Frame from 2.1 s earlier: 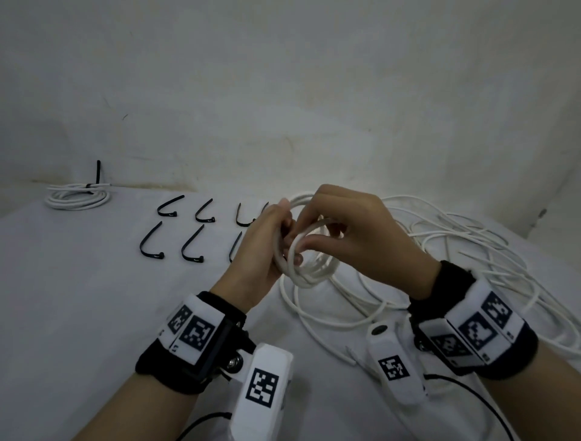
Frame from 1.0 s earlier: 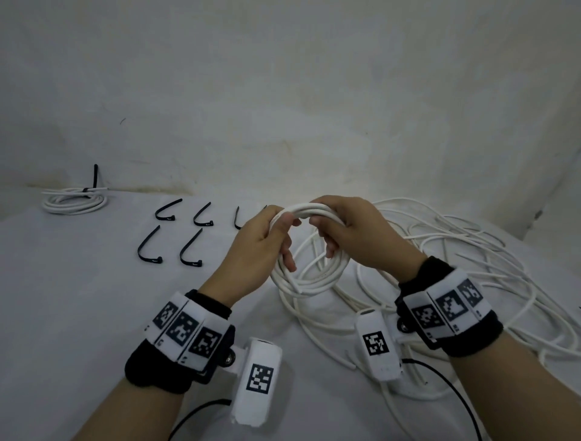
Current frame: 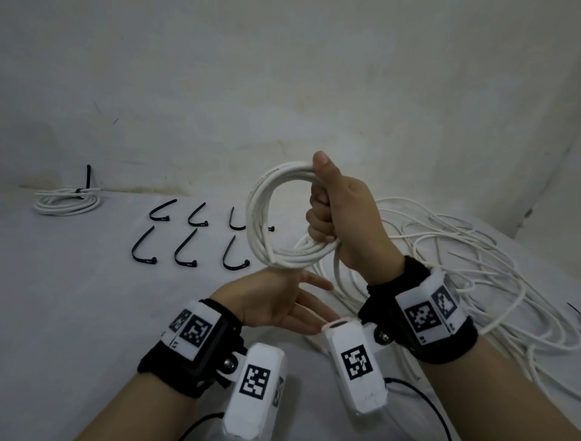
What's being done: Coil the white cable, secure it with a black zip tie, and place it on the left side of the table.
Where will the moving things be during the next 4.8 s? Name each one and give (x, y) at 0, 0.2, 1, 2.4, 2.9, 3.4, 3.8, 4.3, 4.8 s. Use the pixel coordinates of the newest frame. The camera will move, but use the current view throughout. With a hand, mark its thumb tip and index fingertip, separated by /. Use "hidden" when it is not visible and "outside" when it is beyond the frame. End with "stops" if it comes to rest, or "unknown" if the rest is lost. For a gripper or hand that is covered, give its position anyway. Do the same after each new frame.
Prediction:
coiled white cable: (290, 216) (277, 222) (344, 214) (296, 262) (300, 259) (300, 259) (297, 262) (288, 259) (292, 262)
left hand: (319, 253)/(335, 290) (323, 265)/(335, 275) (295, 226)/(307, 214) (287, 229)/(289, 234) (279, 225)/(286, 233) (284, 223)/(290, 231) (290, 217)/(295, 234) (277, 221)/(287, 231) (282, 216)/(295, 231)
right hand: (314, 155)/(341, 198) (307, 163)/(335, 208) (403, 184)/(379, 221) (308, 209)/(313, 236) (307, 226)/(316, 206) (320, 210)/(317, 205) (318, 212)/(319, 207) (300, 240)/(304, 231) (302, 241)/(307, 222)

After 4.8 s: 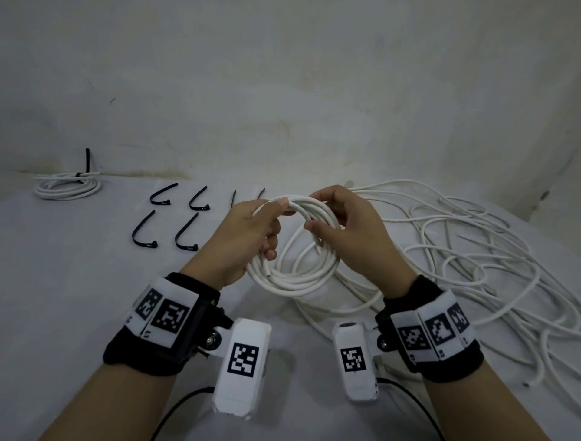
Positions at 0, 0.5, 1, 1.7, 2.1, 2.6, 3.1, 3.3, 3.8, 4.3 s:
coiled white cable: (293, 246) (285, 243) (291, 237) (182, 230) (181, 232) (207, 251) (212, 252) (211, 256) (213, 262) (219, 264)
black zip tie: hidden hidden hidden (244, 249) (241, 214) (244, 173) (256, 209) (259, 200) (243, 199) (236, 214)
left hand: (282, 197)/(297, 213) (277, 193)/(287, 206) (272, 183)/(284, 222) (153, 186)/(158, 219) (152, 188)/(163, 220) (190, 199)/(196, 234) (196, 205)/(207, 239) (204, 211)/(210, 243) (204, 217)/(218, 246) (221, 229)/(234, 214)
right hand: (304, 223)/(309, 204) (302, 175)/(295, 222) (322, 181)/(320, 221) (231, 239)/(242, 238) (235, 237)/(240, 240) (257, 188)/(245, 203) (228, 212)/(226, 218) (225, 214)/(229, 218) (221, 214)/(221, 233) (226, 217)/(223, 225)

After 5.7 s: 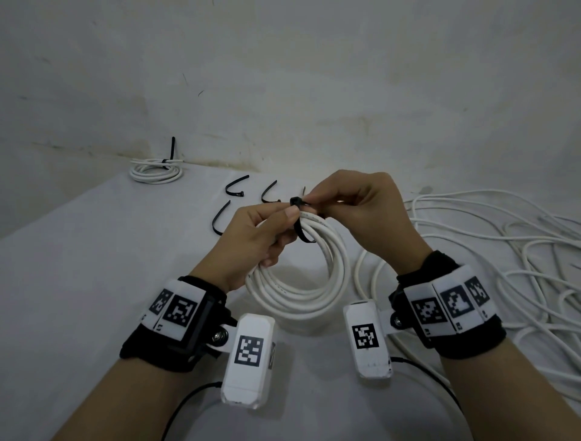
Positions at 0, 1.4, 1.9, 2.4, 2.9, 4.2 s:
black zip tie: (299, 218) (304, 224) (299, 227) (309, 238) (314, 227) (294, 214)
left hand: (294, 207)/(321, 216) (295, 213)/(290, 220) (295, 215)/(288, 213) (301, 222)/(308, 216) (314, 226)/(311, 223) (294, 203)/(295, 201)
right hand: (310, 203)/(304, 191) (296, 244)/(298, 211) (288, 248)/(294, 216) (308, 213)/(309, 217) (321, 192)/(324, 197) (288, 234)/(295, 215)

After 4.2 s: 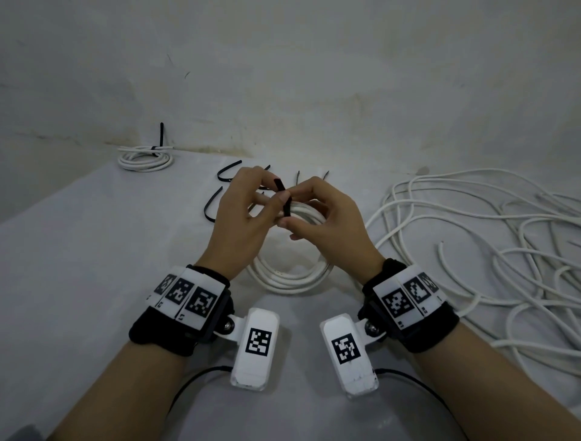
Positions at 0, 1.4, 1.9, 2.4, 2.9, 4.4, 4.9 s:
coiled white cable: (290, 249) (294, 262) (302, 253) (300, 245) (306, 246) (294, 220) (301, 211)
black zip tie: (284, 197) (288, 202) (312, 190) (310, 185) (307, 185) (273, 152) (283, 154)
left hand: (284, 186)/(284, 184) (289, 193)/(293, 194) (294, 221)/(280, 204) (292, 203)/(282, 198) (301, 204)/(291, 199) (259, 175)/(258, 208) (259, 173)/(268, 208)
right hand: (279, 218)/(285, 198) (288, 212)/(296, 211) (308, 198)/(314, 201) (307, 193)/(314, 195) (302, 192)/(308, 192) (313, 207)/(307, 209) (325, 194)/(315, 192)

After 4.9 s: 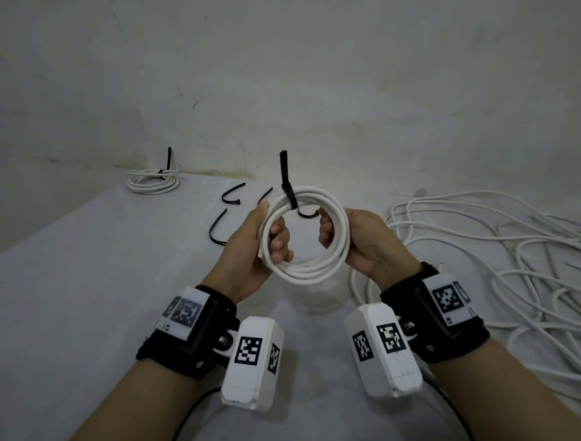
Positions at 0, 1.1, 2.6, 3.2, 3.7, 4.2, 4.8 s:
coiled white cable: (304, 235) (291, 215) (314, 264) (309, 262) (309, 226) (249, 221) (137, 212)
black zip tie: (287, 182) (261, 171) (316, 212) (314, 204) (303, 173) (243, 166) (133, 179)
left hand: (264, 199)/(273, 233) (245, 186)/(258, 217) (301, 219)/(291, 245) (297, 216)/(286, 243) (273, 207)/(293, 208) (215, 203)/(227, 209) (103, 193)/(114, 201)
right hand: (326, 218)/(317, 217) (321, 203)/(306, 208) (311, 207)/(316, 207) (313, 203)/(316, 204) (327, 189)/(318, 203) (277, 180)/(262, 210) (218, 287)/(199, 277)

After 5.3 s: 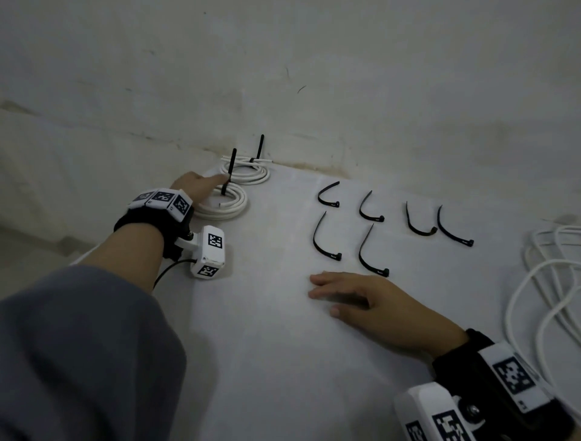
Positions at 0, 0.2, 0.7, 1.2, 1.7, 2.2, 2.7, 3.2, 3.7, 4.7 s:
left hand: (233, 176)/(206, 192) (243, 209)/(202, 186) (241, 203)/(197, 177) (306, 186)/(306, 184) outside outside outside outside outside outside
right hand: (331, 309)/(308, 292) (330, 307)/(308, 293) (328, 306)/(308, 293) (372, 288)/(355, 279) outside outside outside outside outside outside

